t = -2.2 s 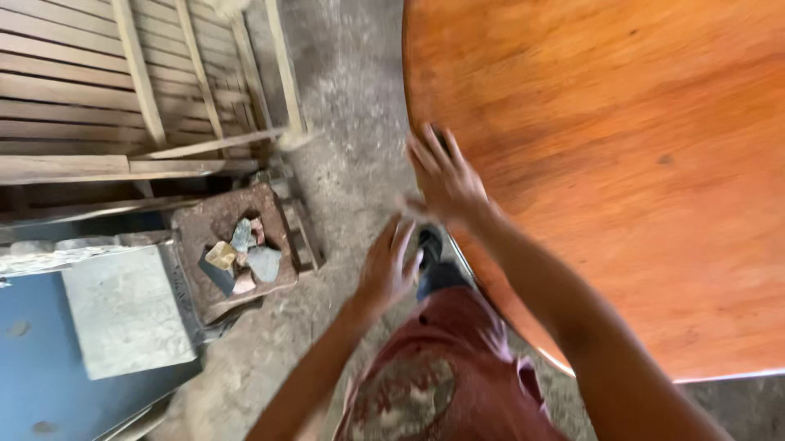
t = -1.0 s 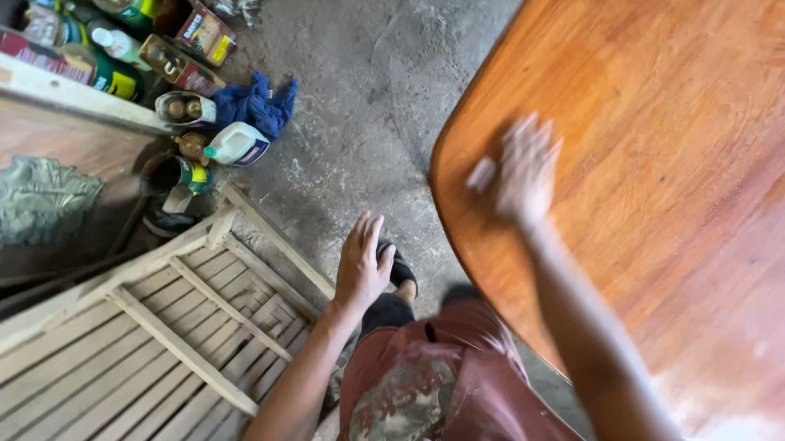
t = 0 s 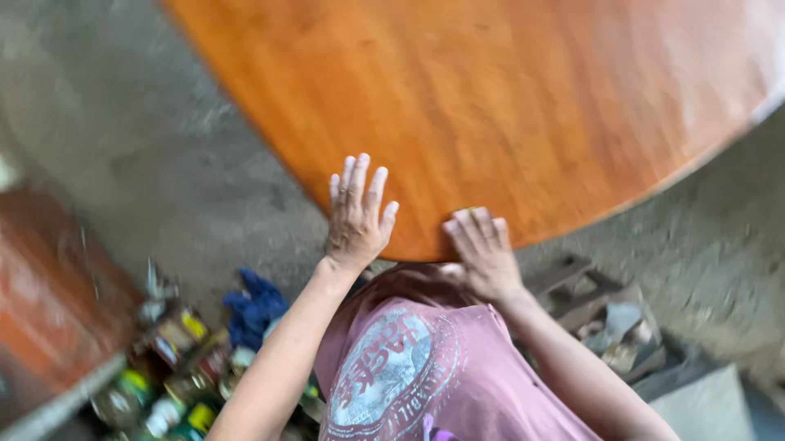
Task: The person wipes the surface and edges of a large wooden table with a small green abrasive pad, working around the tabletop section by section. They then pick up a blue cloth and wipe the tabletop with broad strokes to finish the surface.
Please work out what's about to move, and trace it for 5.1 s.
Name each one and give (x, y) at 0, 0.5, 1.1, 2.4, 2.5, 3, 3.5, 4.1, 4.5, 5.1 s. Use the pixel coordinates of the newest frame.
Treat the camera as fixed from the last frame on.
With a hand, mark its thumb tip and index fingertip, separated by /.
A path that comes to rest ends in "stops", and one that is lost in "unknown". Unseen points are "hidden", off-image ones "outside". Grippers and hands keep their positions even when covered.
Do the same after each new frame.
small green abrasive pad: (473, 218) (543, 216) (769, 54) outside outside outside outside outside outside outside
left hand: (393, 205)/(378, 169) (447, 192)/(447, 144) (430, 197)/(435, 152) outside outside outside outside outside outside outside
right hand: (441, 264)/(453, 215) (535, 199)/(575, 210) (750, 65)/outside outside outside outside outside outside outside outside

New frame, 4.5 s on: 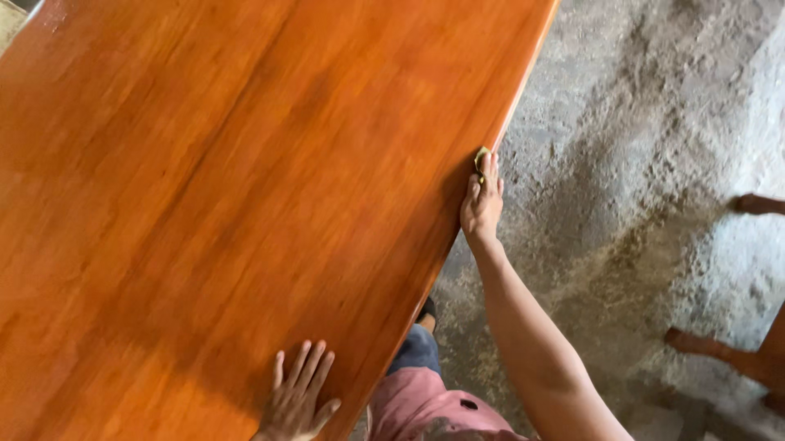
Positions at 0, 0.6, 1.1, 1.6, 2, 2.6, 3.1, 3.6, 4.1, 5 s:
small green abrasive pad: (482, 160) (543, 13) outside (447, 84) (364, 244) outside outside outside outside outside
left hand: (340, 403)/(326, 355) (453, 197)/(415, 161) (441, 196)/(408, 168) (413, 234)/(381, 225) (390, 365)/(352, 363) outside outside outside outside outside
right hand: (476, 170)/(490, 145) (538, 18)/outside outside (455, 136)/(429, 110) (402, 298)/(364, 266) unknown

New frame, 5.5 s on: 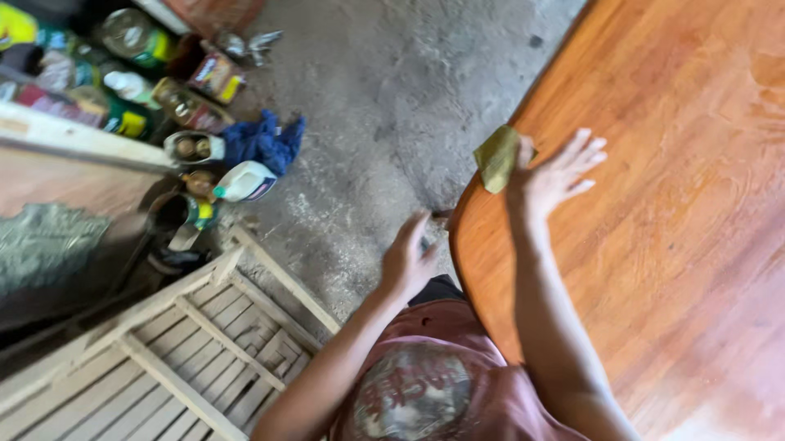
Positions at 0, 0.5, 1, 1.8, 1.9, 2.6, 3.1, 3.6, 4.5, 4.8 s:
small green abrasive pad: (497, 159) (576, 56) (580, 50) outside outside outside outside outside outside outside
left hand: (441, 244)/(428, 215) (576, 64)/(574, 39) (584, 44)/(594, 31) outside outside outside outside outside outside outside
right hand: (520, 134)/(586, 126) (565, 144)/(615, 135) (561, 161)/(614, 151) (555, 162)/(607, 153) (575, 136)/(629, 127) outside outside outside outside outside

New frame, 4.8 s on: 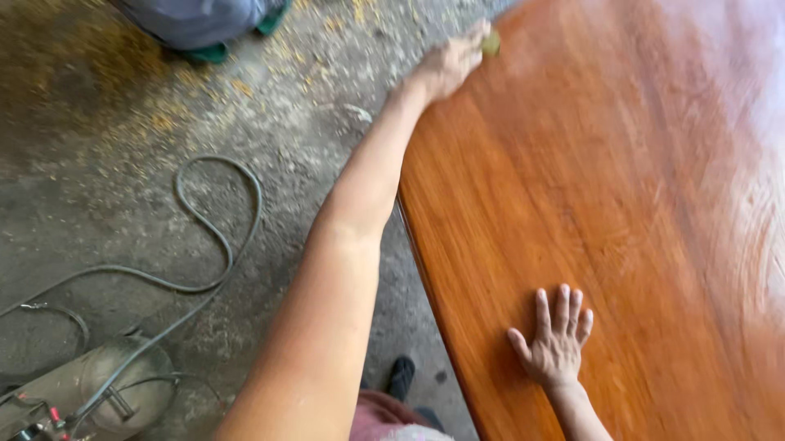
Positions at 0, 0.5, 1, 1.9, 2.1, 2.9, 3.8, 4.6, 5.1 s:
small green abrasive pad: (488, 44) (456, 104) (518, 396) (585, 383) (600, 380) (674, 414) (642, 312) (439, 96) outside
left hand: (485, 53)/(491, 18) (450, 119)/(458, 84) (514, 416)/(530, 366) (454, 237)/(451, 209) (447, 238)/(447, 211) (438, 232)/(438, 205) (446, 249)/(448, 222) (415, 115)/(401, 89) (416, 117)/(403, 91)
right hand: (508, 330)/(542, 291) (503, 333)/(533, 295) (547, 332)/(567, 299) unknown

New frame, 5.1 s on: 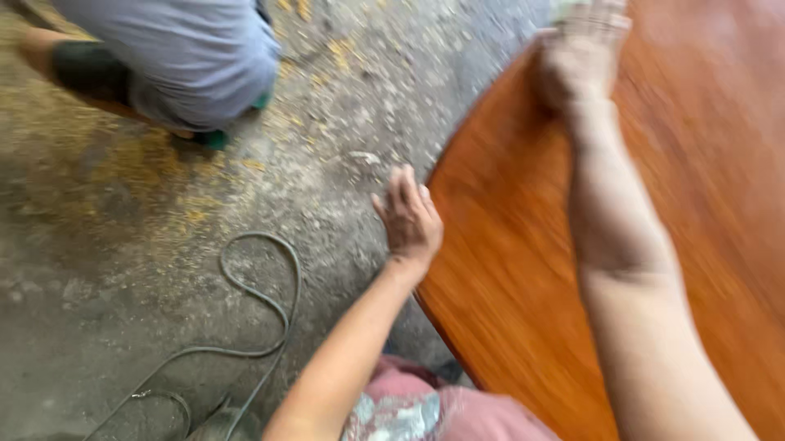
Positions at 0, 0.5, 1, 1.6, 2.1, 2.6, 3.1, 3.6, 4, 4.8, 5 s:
small green abrasive pad: (574, 15) (639, 135) outside outside outside outside outside outside outside outside outside
left hand: (424, 189)/(406, 166) (404, 184)/(393, 164) (624, 360)/(652, 343) outside outside/(742, 431) (695, 431)/(725, 404) outside outside outside stops
right hand: (540, 37)/outside (601, 146)/(671, 122) outside outside outside outside outside outside outside outside outside

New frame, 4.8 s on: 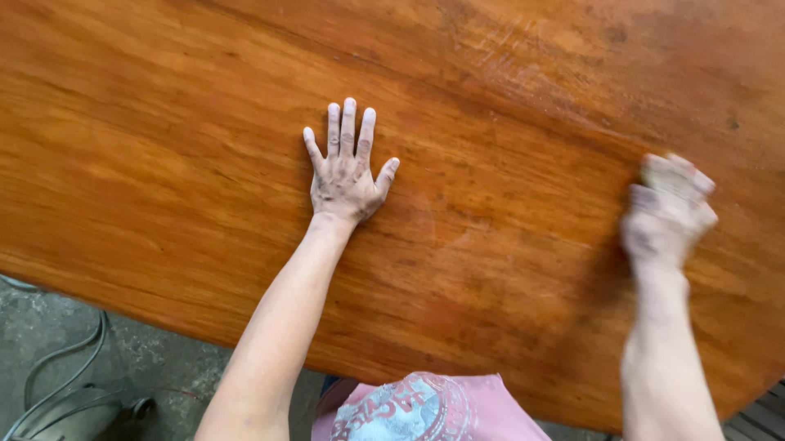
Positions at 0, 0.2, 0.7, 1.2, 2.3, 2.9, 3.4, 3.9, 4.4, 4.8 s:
small green abrasive pad: (662, 179) (708, 162) (539, 152) (600, 146) (544, 140) (512, 114) (451, 92) (634, 184) (496, 126) (414, 94)
right hand: (638, 182)/(651, 154) (679, 171)/(701, 146) (519, 158)/(512, 127) (555, 163)/(560, 128) (511, 159)/(522, 124) (530, 147)/(524, 121) (461, 112)/(448, 86) (640, 197)/(618, 164) (519, 152)/(498, 121) (426, 123)/(429, 85)

